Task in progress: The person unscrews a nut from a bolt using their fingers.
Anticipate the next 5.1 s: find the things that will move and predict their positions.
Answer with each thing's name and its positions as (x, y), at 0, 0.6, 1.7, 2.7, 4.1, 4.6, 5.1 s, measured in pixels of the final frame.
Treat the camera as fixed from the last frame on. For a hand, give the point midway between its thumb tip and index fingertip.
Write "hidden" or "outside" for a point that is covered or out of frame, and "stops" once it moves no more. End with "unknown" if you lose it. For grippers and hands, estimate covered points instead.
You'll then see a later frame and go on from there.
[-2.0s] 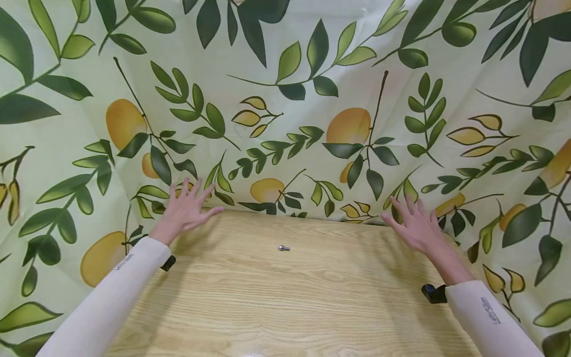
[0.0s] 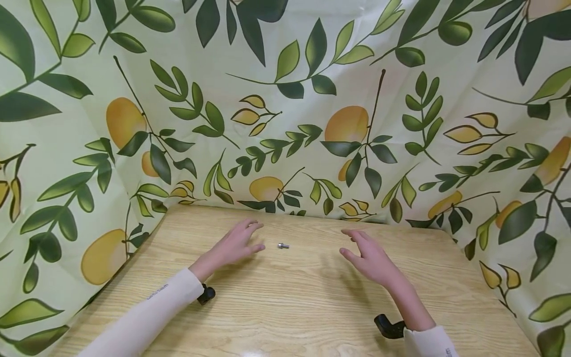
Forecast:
silver metal bolt: (284, 246) (284, 246) (286, 244) (299, 251) stops
small silver hex nut: (282, 245) (282, 245) (283, 244) (296, 251) stops
left hand: (265, 237) (284, 247) (287, 248) (300, 254) stops
right hand: (345, 241) (324, 252) (318, 249) (305, 244) (301, 255) stops

